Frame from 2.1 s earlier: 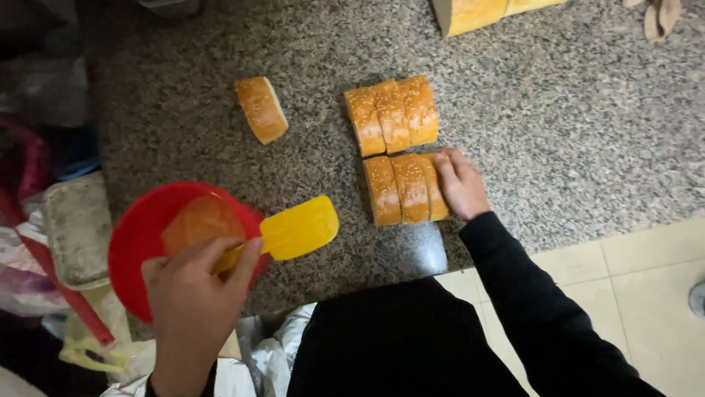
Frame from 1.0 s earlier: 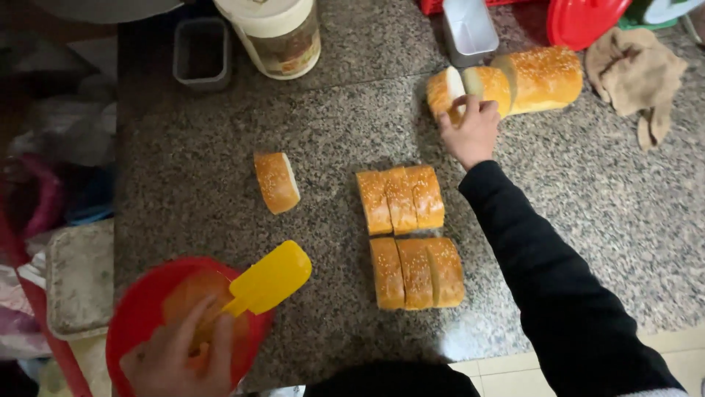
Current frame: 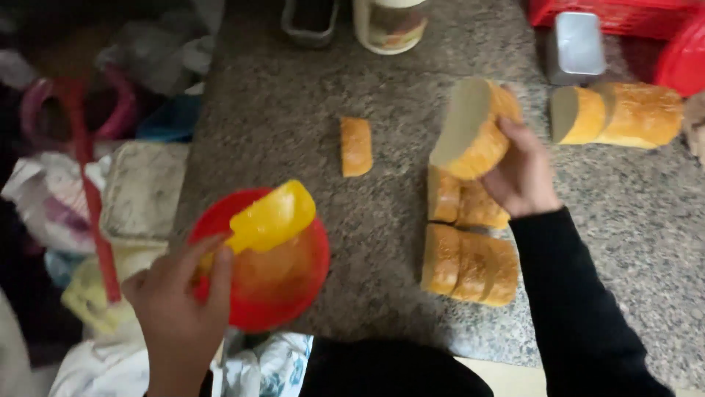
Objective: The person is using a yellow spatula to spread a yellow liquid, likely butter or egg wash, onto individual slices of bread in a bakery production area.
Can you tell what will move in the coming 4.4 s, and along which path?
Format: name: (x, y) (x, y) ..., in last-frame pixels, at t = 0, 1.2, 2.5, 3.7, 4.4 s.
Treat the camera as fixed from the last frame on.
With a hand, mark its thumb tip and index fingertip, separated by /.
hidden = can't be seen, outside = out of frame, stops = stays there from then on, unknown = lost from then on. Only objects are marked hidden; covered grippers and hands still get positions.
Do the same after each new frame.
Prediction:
yellow spatula: (259, 226) (281, 265) (259, 271) (285, 246) (268, 273)
sesame bread slice: (476, 129) (348, 268) (357, 251) (353, 288) (372, 268)
left hand: (222, 255)/(223, 241) (258, 265)/(260, 276) (206, 286)/(218, 271) (256, 248)/(249, 255) (249, 270)/(241, 280)
right hand: (502, 121)/(498, 88) (382, 225)/(354, 225) (395, 203)/(355, 203) (387, 223)/(357, 231) (409, 228)/(386, 228)

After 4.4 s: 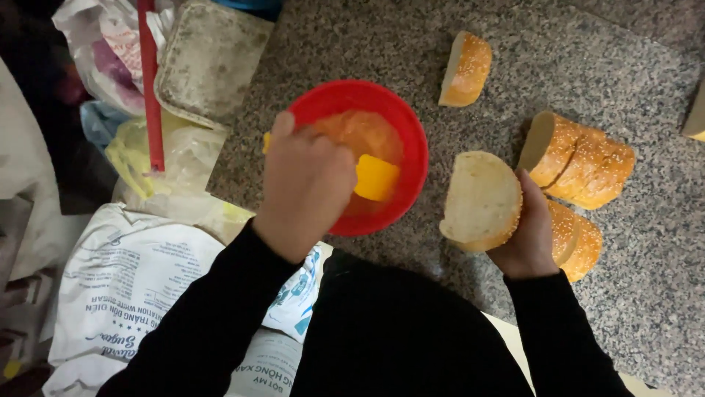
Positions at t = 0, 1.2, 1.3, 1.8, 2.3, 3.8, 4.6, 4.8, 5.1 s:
yellow spatula: (366, 174) (373, 175) (373, 175) (454, 154) (469, 200) (440, 138) (446, 201) (402, 167) (404, 145)
sesame bread slice: (481, 201) (474, 194) (477, 192) (476, 162) (459, 194) (502, 191) (500, 190) (501, 195) (491, 202)
left hand: (349, 165)/(335, 173) (364, 165)/(345, 167) (359, 165)/(339, 173) (409, 140)/(414, 144) (453, 181)/(419, 164) (415, 120)/(377, 128) (426, 189)/(393, 191) (380, 157)/(350, 164) (386, 127)/(355, 141)
right hand: (523, 172)/(485, 168) (525, 166)/(477, 160) (526, 165)/(479, 158) (527, 134)/(478, 124) (492, 141)/(435, 159) (550, 145)/(499, 148) (548, 151)/(494, 147) (556, 155)/(497, 147) (543, 160)/(501, 164)

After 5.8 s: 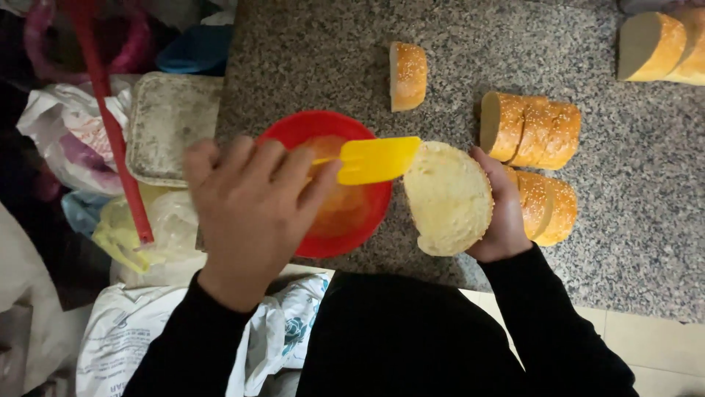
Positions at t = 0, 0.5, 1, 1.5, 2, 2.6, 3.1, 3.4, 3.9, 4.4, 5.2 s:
yellow spatula: (359, 161) (325, 163) (301, 171) (302, 180) (344, 198) (341, 192) (341, 159) (387, 144) (385, 173) (393, 149) (361, 175)
sesame bread slice: (448, 198) (446, 174) (425, 167) (425, 152) (442, 202) (437, 203) (431, 173) (418, 179) (440, 193) (446, 197) (456, 187)
left hand: (335, 156)/(303, 166) (298, 162)/(278, 172) (276, 174)/(262, 186) (277, 175)/(257, 193) (318, 183)/(316, 205) (327, 185)/(312, 205) (310, 165)/(296, 164) (340, 144)/(345, 146) (358, 169)/(343, 172) (366, 146)/(345, 146) (342, 173)/(330, 168)
right hand: (478, 152)/(434, 159) (487, 147)/(452, 136) (423, 199)/(457, 158) (408, 174)/(446, 119) (486, 161)/(444, 159) (468, 162)/(428, 165) (468, 134)/(428, 131) (456, 132)/(410, 139) (478, 140)/(434, 133) (486, 149)/(444, 145) (500, 143)/(463, 144)

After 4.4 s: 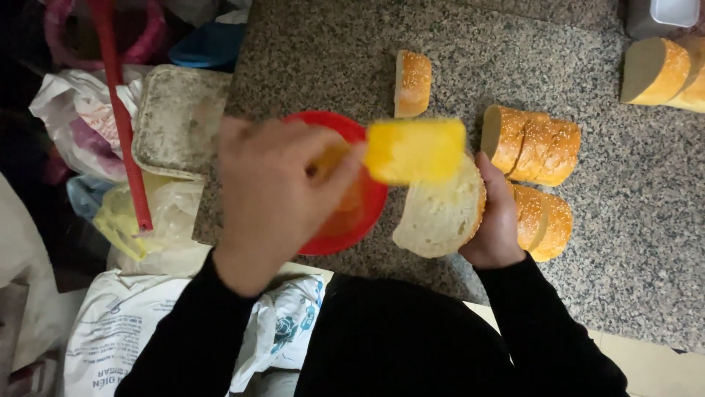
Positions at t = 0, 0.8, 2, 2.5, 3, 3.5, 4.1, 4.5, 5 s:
yellow spatula: (390, 152) (358, 176) (350, 189) (329, 194) (336, 195) (374, 168) (414, 195) (437, 157) (414, 211)
sesame bread slice: (442, 205) (452, 196) (452, 186) (447, 184) (447, 193) (436, 170) (424, 209) (438, 217) (457, 196)
left hand: (364, 148)/(344, 147) (339, 173)/(329, 168) (325, 184)/(324, 204) (317, 187)/(301, 202) (322, 185)/(304, 196) (325, 148)/(329, 159) (399, 179)/(363, 165) (426, 139)/(379, 133) (403, 199)/(372, 204)
right hand: (484, 160)/(444, 154) (497, 155)/(462, 153) (495, 165)/(457, 153) (491, 160)/(451, 151) (488, 168)/(447, 159) (479, 143)/(434, 132) (435, 155)/(402, 173) (430, 166)/(401, 165) (485, 151)/(442, 156)

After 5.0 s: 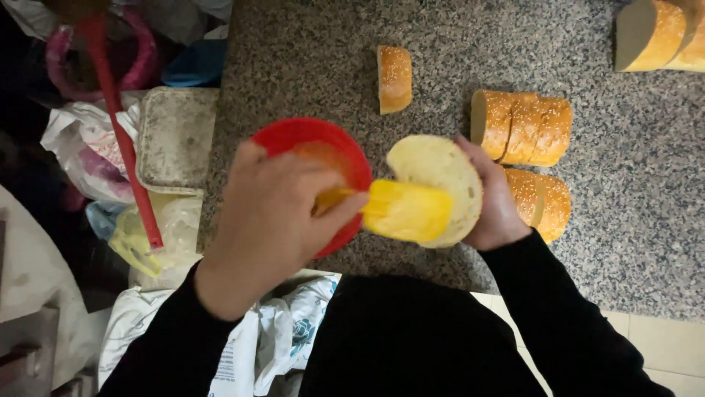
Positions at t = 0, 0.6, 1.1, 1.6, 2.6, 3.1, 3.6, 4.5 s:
yellow spatula: (387, 208) (398, 195) (414, 181) (417, 183) (414, 187) (412, 189) (392, 184) (374, 150)
sesame bread slice: (438, 187) (464, 187) (526, 197) (597, 148) (579, 135) stops
sesame bread slice: (649, 36) (649, 36) (649, 36) (649, 36) (640, 38) (624, 27) (453, 37) (430, 72)
left hand: (372, 199)/(347, 205) (379, 185)/(355, 207) (393, 178)/(367, 193) (399, 188)/(377, 198) (399, 188)/(375, 191) (397, 185)/(377, 191) (366, 194)/(349, 196) (339, 159)/(332, 158)
right hand: (461, 140)/(421, 149) (499, 140)/(457, 144) (571, 154)/(524, 150) (633, 111)/(604, 120) (643, 65)/(666, 56) (616, 37)/(683, 16) (451, 37)/(487, 13) (666, 41)/outside

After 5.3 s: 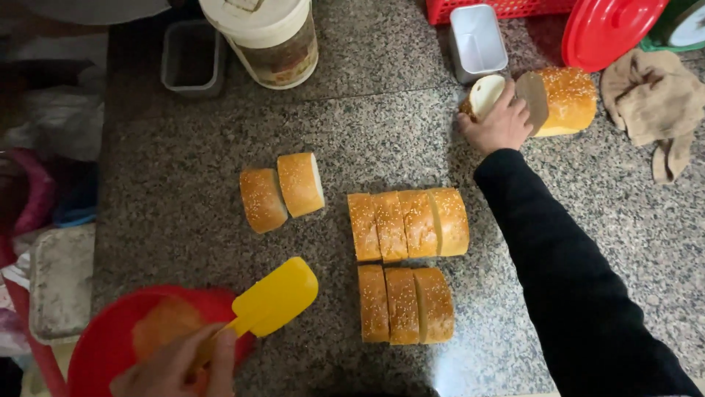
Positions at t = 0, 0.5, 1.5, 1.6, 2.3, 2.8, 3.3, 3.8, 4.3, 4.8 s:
yellow spatula: (261, 308) (180, 339) (75, 385) (77, 378) (140, 393) (173, 366) (159, 375) (151, 387) outside outside
sesame bread slice: (485, 98) (558, 141) (292, 293) (291, 291) (328, 313) (321, 309) (318, 303) (314, 304) (277, 316) (299, 309)
left hand: (227, 326)/(222, 326) (139, 377)/(134, 365) outside outside (125, 396)/outside (164, 376)/(157, 386) (141, 384)/outside (130, 394)/outside outside outside
right hand: (459, 116)/(513, 82) (563, 153)/(557, 103) (238, 288)/(220, 291) (232, 285)/(215, 289) (290, 308)/(280, 306) (289, 304)/(275, 302) (284, 303)/(273, 292) (282, 300)/(267, 295) (245, 307)/(219, 312) (270, 300)/(243, 303)

